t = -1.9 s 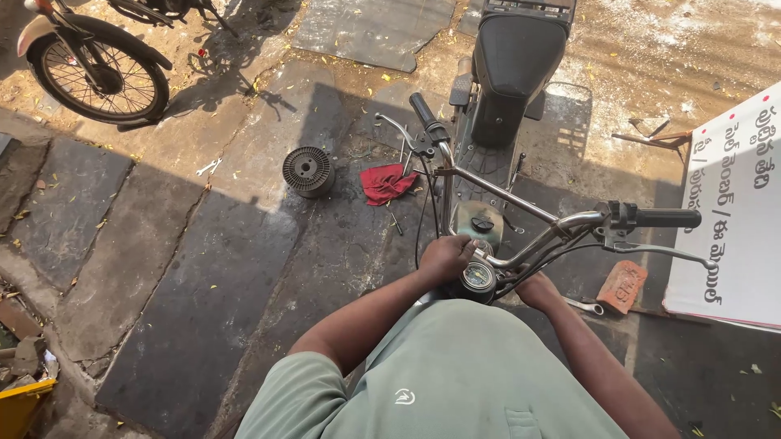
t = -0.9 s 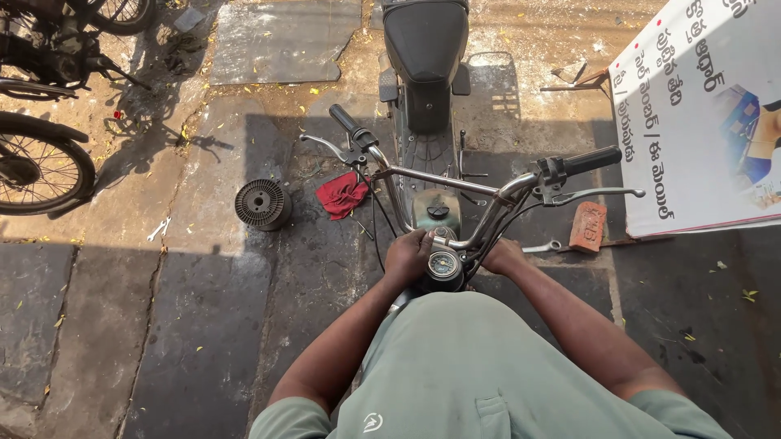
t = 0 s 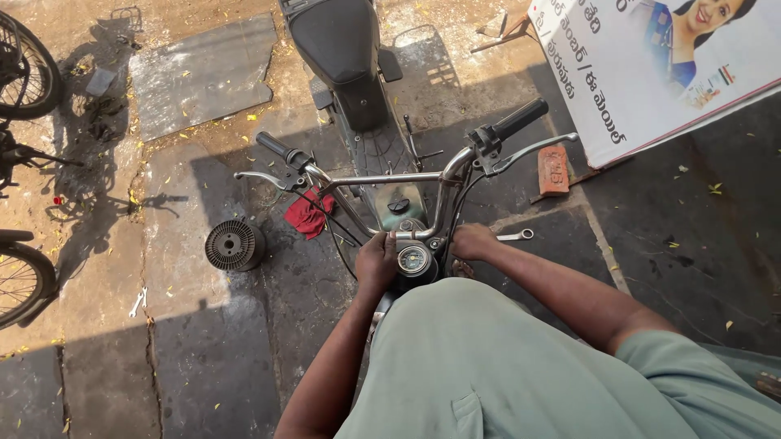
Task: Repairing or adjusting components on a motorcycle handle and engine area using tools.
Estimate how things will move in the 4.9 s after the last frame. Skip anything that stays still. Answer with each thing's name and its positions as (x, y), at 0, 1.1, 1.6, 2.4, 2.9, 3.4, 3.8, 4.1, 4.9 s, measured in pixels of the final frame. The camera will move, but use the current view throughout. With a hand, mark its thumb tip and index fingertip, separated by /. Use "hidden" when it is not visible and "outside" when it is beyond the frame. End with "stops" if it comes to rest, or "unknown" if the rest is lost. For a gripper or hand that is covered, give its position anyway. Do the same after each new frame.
silver combination wrench: (494, 239) (498, 282) (497, 230) (490, 243) (487, 236) (485, 241) (501, 241) (514, 264) (531, 331)
chrome moped handlebar with speedometer: (388, 187) (401, 195) (408, 197) (392, 189) (388, 184) (386, 183) (388, 191) (399, 192) (381, 164)
left hand: (393, 232)/(388, 246) (405, 249)/(399, 259) (411, 251)/(404, 261) (401, 245)/(396, 251) (403, 237)/(399, 240) (399, 235)/(395, 242) (393, 239)/(390, 246) (312, 176)/(319, 181) (309, 120)/(308, 128)
right hand: (452, 247)/(456, 245) (457, 268)/(464, 268) (461, 254)/(464, 254) (464, 259)/(466, 258) (456, 248)/(456, 248) (455, 251)/(455, 250) (459, 239)/(466, 234) (501, 264)/(512, 265) (521, 330)/(533, 339)

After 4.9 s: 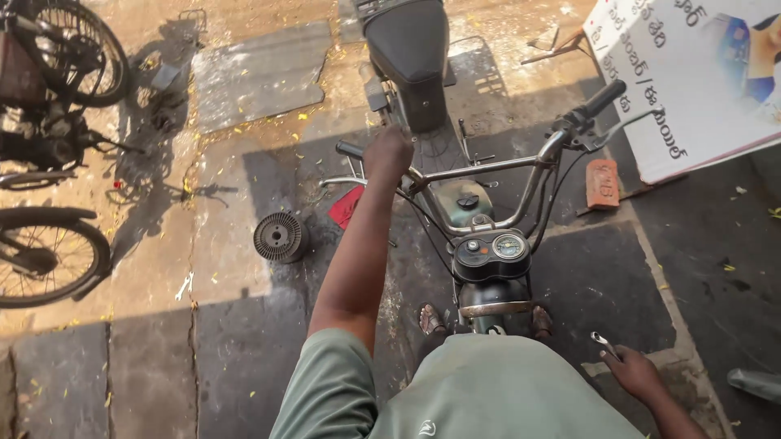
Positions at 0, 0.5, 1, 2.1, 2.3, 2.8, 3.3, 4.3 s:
silver combination wrench: (613, 354) (583, 380) (556, 408) (502, 343) (508, 358) (532, 435) (530, 417) (523, 286)
chrome moped handlebar with speedometer: (481, 176) (463, 145) (473, 184) (511, 243) (511, 243) (475, 214) (474, 208) (500, 213)
left hand: (406, 129)/(400, 137) (387, 124)/(384, 128) (431, 149)/(428, 148) (483, 329)/(501, 332) (493, 330)/(503, 334) (493, 269)/(495, 273) (495, 263)/(495, 268) (411, 253)/(415, 254)
right hand: (602, 353)/(614, 363) (573, 373)/(578, 390) (544, 396)/(549, 408) (484, 339)/(498, 338) (496, 348)/(510, 350) (518, 423)/(531, 431) (513, 406)/(527, 414) (514, 272)/(522, 271)

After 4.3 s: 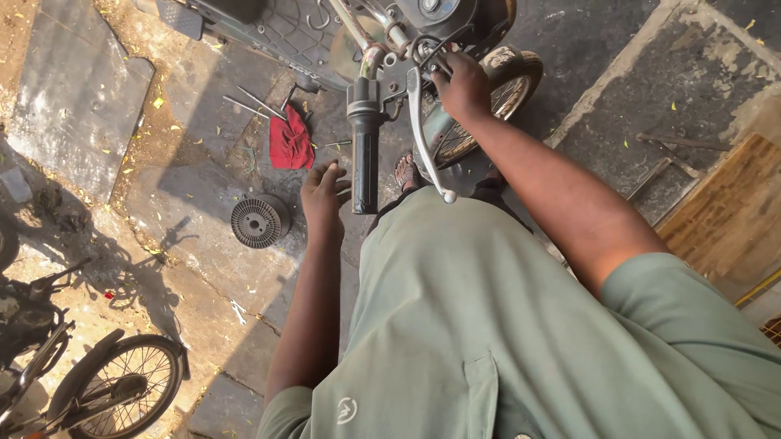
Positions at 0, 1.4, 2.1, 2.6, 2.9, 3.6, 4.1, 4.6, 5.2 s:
silver combination wrench: (454, 76) (448, 81) (448, 74) (453, 81) (460, 86) (468, 83) (495, 77) (430, 128) (423, 124)
left hand: (334, 166)/(339, 160) (428, 167)/(412, 141) (429, 166)/(416, 144) (430, 167)/(414, 146) (432, 165)/(416, 144) stops
right hand: (434, 72)/(440, 63) (431, 87)/(436, 74) (429, 73)/(438, 69) (428, 76)/(437, 70) (431, 74)/(438, 67) (446, 78)/(452, 77) (446, 72)/(463, 62) (426, 85)/(419, 96) (415, 92)/(418, 90)

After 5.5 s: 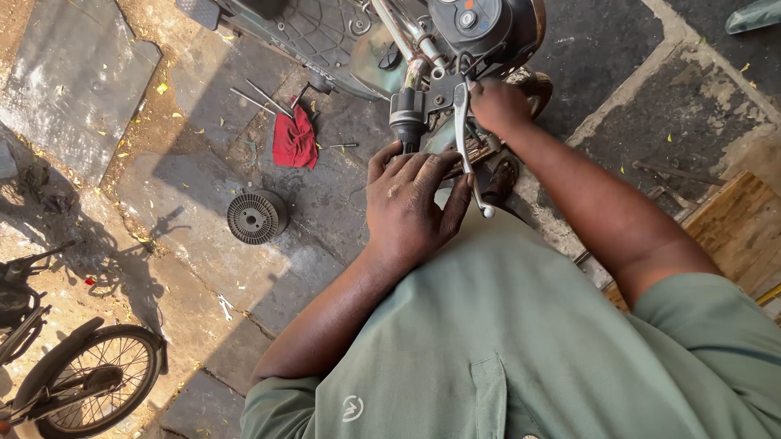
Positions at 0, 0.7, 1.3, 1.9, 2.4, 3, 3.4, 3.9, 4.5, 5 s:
silver combination wrench: (498, 95) (476, 144) (492, 114) (455, 147) (487, 93) (451, 127) (464, 137) (473, 141) (443, 123) (484, 121)
chrome moped handlebar with speedometer: (403, 39) (411, 39) (415, 34) (413, 21) (416, 23) (419, 20) (413, 35) (409, 64) (439, 49) (429, 60)
left hand: (467, 176)/(456, 157) (467, 174)/(456, 160) (467, 167)/(458, 152) (460, 171)/(453, 164) (465, 169)/(457, 161) (468, 187)/(463, 151) (470, 187)/(459, 150) (468, 205)/(460, 162) (450, 187)/(458, 177) (451, 174)/(451, 165)
right hand: (474, 87)/(481, 92) (458, 103)/(456, 116) (467, 84)/(467, 101) (444, 99)/(437, 113) (466, 81)/(464, 96) (444, 104)/(442, 113) (454, 112)/(445, 121) (472, 100)/(464, 110) (454, 89)/(442, 97) (462, 86)/(456, 105)

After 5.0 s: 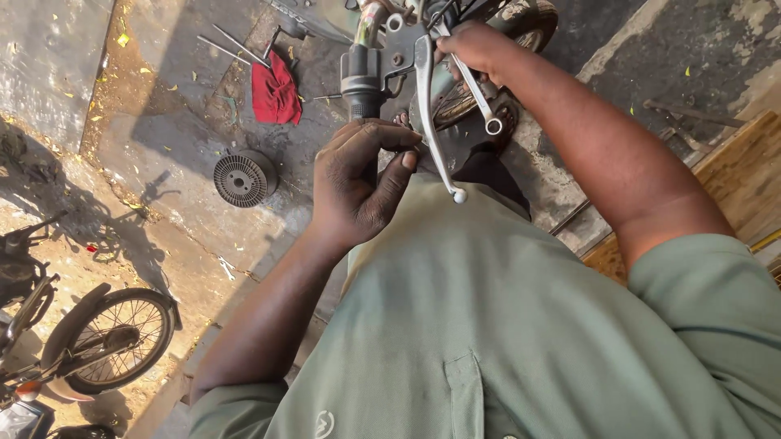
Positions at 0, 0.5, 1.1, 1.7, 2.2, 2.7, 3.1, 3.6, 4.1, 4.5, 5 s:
silver combination wrench: (467, 78) (471, 90) (468, 99) (463, 98) (458, 96) (437, 81) (466, 135) (598, 144) (545, 49) (534, 33) outside
chrome moped handlebar with speedometer: (371, 17) (369, 12) (387, 6) outside outside outside outside (324, 10) (307, 1) (323, 4) (345, 8)
left hand: (413, 154)/(412, 144) (419, 171)/(424, 157) (438, 198)/(439, 183) (442, 198)/(443, 186) (449, 203)/(443, 188) (437, 172)/(435, 165) (347, 162)/(314, 96) (212, 146)/(198, 110) (206, 43)/(185, 27) (268, 32)/(222, 11) (294, 4)/outside
right hand: (439, 39)/(435, 62) (443, 65)/(438, 77) (453, 70)/(448, 81) (456, 62)/(453, 84) (451, 63)/(446, 81) (435, 58)/(426, 78) (449, 119)/(451, 131) (567, 131)/(579, 134) (510, 41)/(522, 41) (495, 32)/(511, 28) (461, 43)/(467, 22)

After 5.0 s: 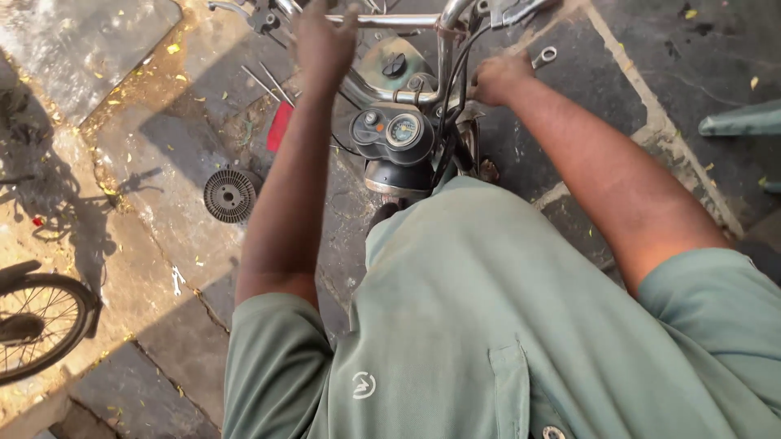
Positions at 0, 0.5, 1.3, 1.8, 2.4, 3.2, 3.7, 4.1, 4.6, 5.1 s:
silver combination wrench: (506, 73) (480, 111) (490, 107) (498, 104) (498, 97) (498, 88) (498, 92) (496, 102) (492, 111) (491, 107)
chrome moped handlebar with speedometer: (388, 27) (355, 49) (353, 29) (355, 29) (353, 31) (355, 26) (358, 24) (358, 29) (358, 36) (357, 37)
left hand: (352, 8)/outside outside outside outside outside outside outside unknown
right hand: (468, 95)/(477, 84) (465, 122)/(484, 118) (466, 113)/(482, 115) (477, 99)/(490, 103) (475, 88)/(483, 74) (485, 96)/(495, 103) (490, 103)/(495, 111) (477, 107)/(491, 109) stops

